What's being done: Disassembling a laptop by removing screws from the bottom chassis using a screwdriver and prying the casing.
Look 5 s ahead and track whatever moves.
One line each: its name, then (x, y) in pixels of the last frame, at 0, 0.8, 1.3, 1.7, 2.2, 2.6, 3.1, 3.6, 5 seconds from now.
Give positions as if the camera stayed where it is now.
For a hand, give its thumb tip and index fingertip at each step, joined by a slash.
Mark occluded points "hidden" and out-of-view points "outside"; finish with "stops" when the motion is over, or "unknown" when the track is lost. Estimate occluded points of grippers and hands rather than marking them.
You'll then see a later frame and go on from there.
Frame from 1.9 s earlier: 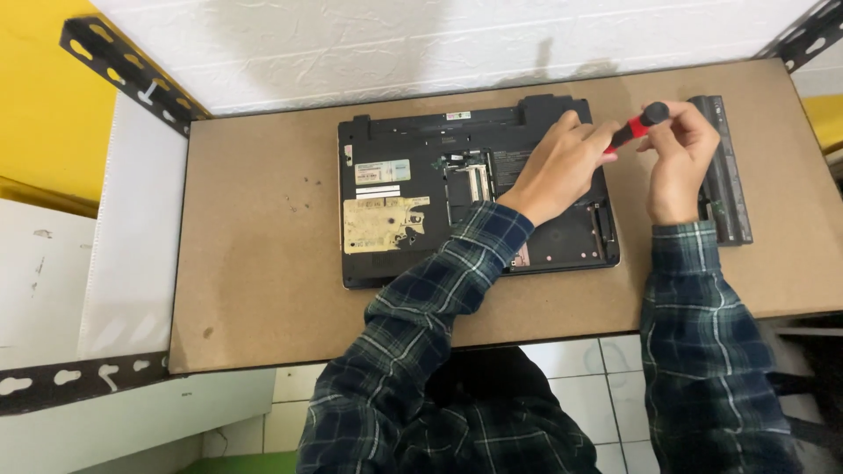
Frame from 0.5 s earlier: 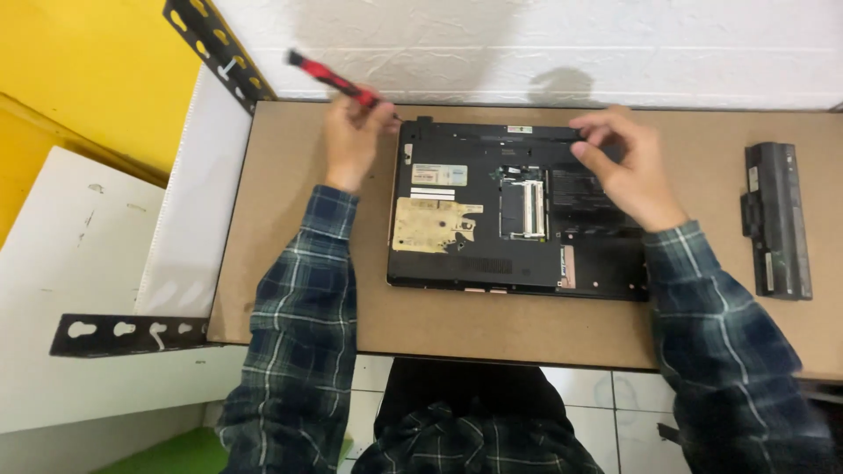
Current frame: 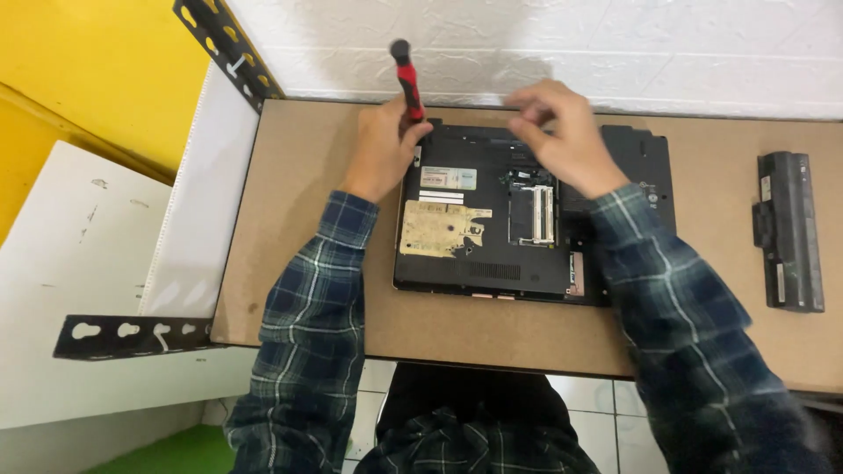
red and black screwdriver: (410, 90) (412, 84) (363, 73) (335, 78) (376, 96) (373, 99) (370, 101) (380, 108) (438, 266)
left hand: (430, 126)/(426, 120) (424, 124)/(425, 97) (403, 99)/(400, 102) (384, 94)/(382, 93) (435, 113)/(432, 108) (432, 110)/(431, 106) (426, 108)/(425, 103) (428, 118)/(435, 122) (470, 279)/(458, 277)
right hand: (511, 124)/(504, 104) (464, 119)/(455, 107) (418, 133)/(420, 136) (419, 111)/(429, 119) (453, 114)/(447, 122) (453, 114)/(447, 121) (452, 111)/(440, 118) (441, 124)/(454, 84) (542, 291)/(533, 282)

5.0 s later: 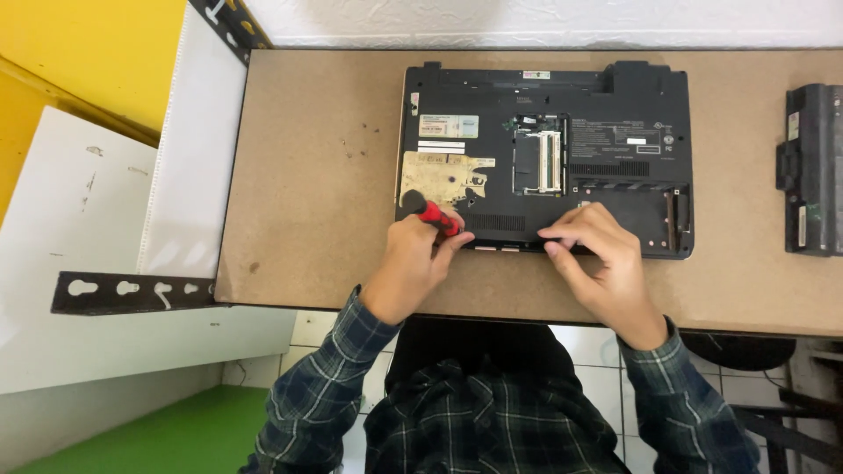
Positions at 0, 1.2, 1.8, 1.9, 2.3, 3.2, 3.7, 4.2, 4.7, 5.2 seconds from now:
red and black screwdriver: (439, 220) (472, 217) (468, 219) (470, 208) (478, 211) (487, 203) (489, 197) (485, 206) (466, 209) (476, 206)
left hand: (472, 232)/(460, 231) (484, 238)/(462, 227) (481, 230)/(458, 226) (485, 233)/(465, 217) (481, 224)/(486, 210) (496, 245)/(511, 208) (495, 226)/(487, 204) (483, 223)/(475, 219) (471, 226)/(472, 220) (487, 225)/(480, 203)
right hand: (547, 241)/(538, 232) (441, 225)/(430, 191) (438, 235)/(439, 179) (446, 215)/(440, 170) (451, 225)/(445, 164) (489, 188)/(469, 138) (482, 192)/(480, 132) (472, 196)/(457, 158) (453, 220)/(432, 154) (482, 193)/(448, 164)

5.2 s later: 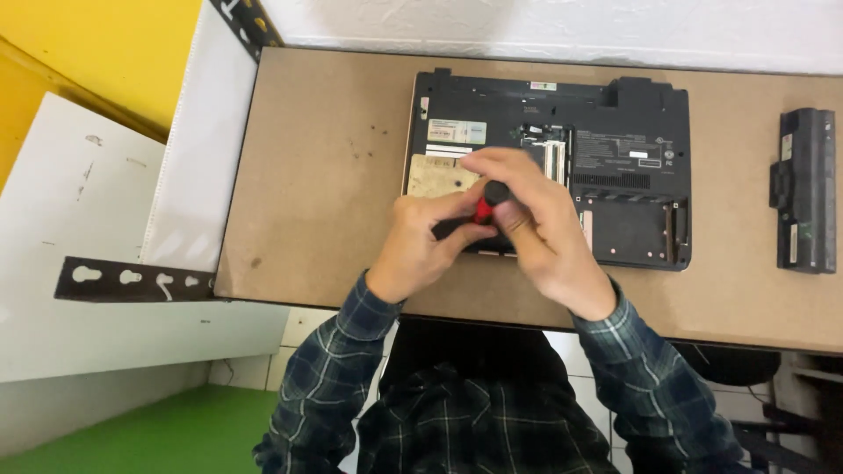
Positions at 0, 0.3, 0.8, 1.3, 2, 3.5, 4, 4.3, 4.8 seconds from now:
red and black screwdriver: (486, 208) (488, 205) (472, 211) (486, 209) (490, 207) (482, 205) (442, 198) (433, 196) (377, 181)
left hand: (495, 228)/(488, 207) (507, 234)/(486, 206) (494, 223)/(461, 230) (495, 230)/(502, 215) (503, 232)/(476, 221) (507, 249)/(502, 170) (487, 231)/(455, 208) (478, 224)/(448, 202) (422, 194)/(392, 176)
right hand: (496, 195)/(463, 165) (489, 195)/(468, 170) (456, 221)/(477, 192) (491, 197)/(459, 177) (472, 214)/(467, 168) (517, 204)/(467, 153) (496, 215)/(491, 170) (489, 247)/(479, 231) (468, 244)/(468, 246)

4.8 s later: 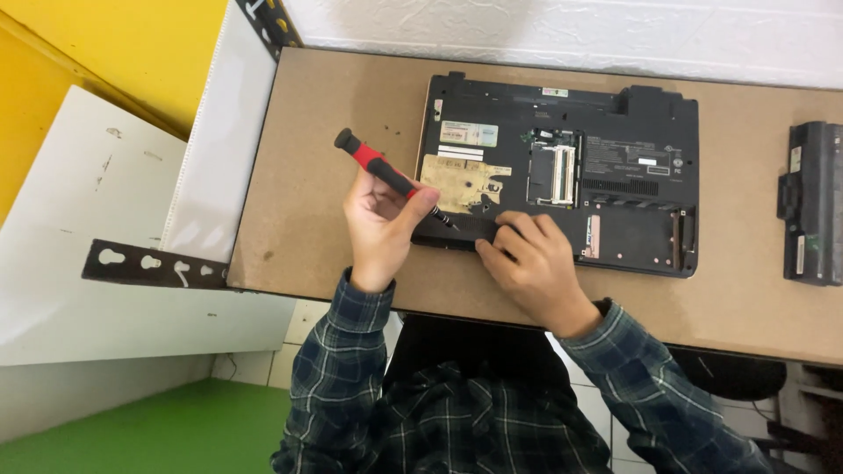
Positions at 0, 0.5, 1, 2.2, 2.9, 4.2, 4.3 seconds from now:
red and black screwdriver: (393, 178) (486, 220) (427, 188) (472, 175) (544, 195) (577, 227) (577, 225)
left hand: (436, 191)/(407, 173) (506, 239)/(494, 240) (455, 200)/(448, 215) (502, 189)/(520, 190) (577, 220)/(573, 211) (579, 257)/(562, 230) (576, 253)/(559, 231)
right hand: (479, 242)/(479, 244) (505, 214)/(505, 215) (471, 213)/(475, 202) (545, 226)/(543, 236) (657, 233)/(659, 223) (575, 247)/(597, 208) (564, 232)/(584, 199)

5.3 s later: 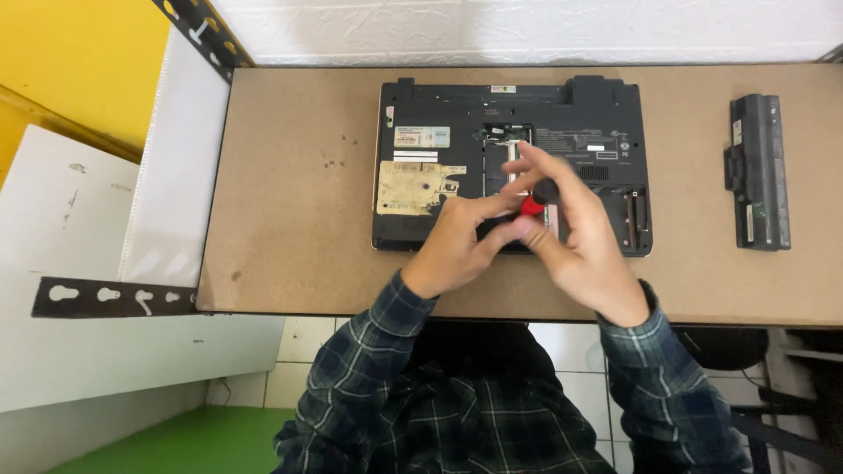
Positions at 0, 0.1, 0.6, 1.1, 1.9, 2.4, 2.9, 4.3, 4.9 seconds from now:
red and black screwdriver: (531, 207) (533, 209) (526, 212) (521, 205) (511, 211) (510, 210) (468, 196) (383, 206) (257, 90)
left hand: (525, 227)/(537, 209) (535, 238)/(530, 213) (530, 236)/(521, 216) (524, 229)/(525, 207) (531, 246)/(528, 201) (518, 242)/(523, 227) (512, 226)/(481, 210) (416, 210)/(413, 211) (278, 96)/(300, 109)
right hand: (513, 218)/(521, 144) (509, 215)/(536, 141) (526, 214)/(531, 139) (525, 209)/(531, 140) (513, 205)/(512, 146) (504, 213)/(494, 150) (523, 245)/(518, 226) (407, 211)/(406, 222) (541, 241)/(532, 226)

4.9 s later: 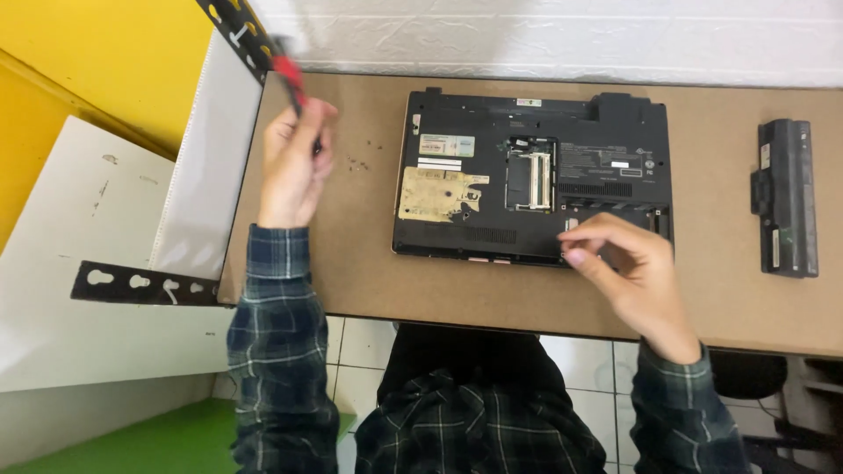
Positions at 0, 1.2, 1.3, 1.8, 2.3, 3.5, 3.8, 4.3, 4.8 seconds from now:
red and black screwdriver: (296, 92) (573, 218) (577, 219) (602, 223) (615, 222) (623, 225) (612, 223) (616, 226) (605, 233)
left hand: (316, 99)/(335, 113) (595, 246)/(595, 235) (596, 249)/(594, 238) (607, 256)/(594, 232) (604, 250)/(607, 234) (612, 252)/(627, 201) (615, 250)/(582, 235) (624, 253)/(593, 232) (617, 264)/(631, 225)
right hand: (566, 255)/(559, 240) (611, 246)/(606, 232) (611, 247)/(609, 231) (596, 240)/(611, 212) (606, 232)/(607, 202) (631, 216)/(636, 165) (611, 222)/(629, 176) (607, 222)/(622, 179) (611, 224)/(611, 170)

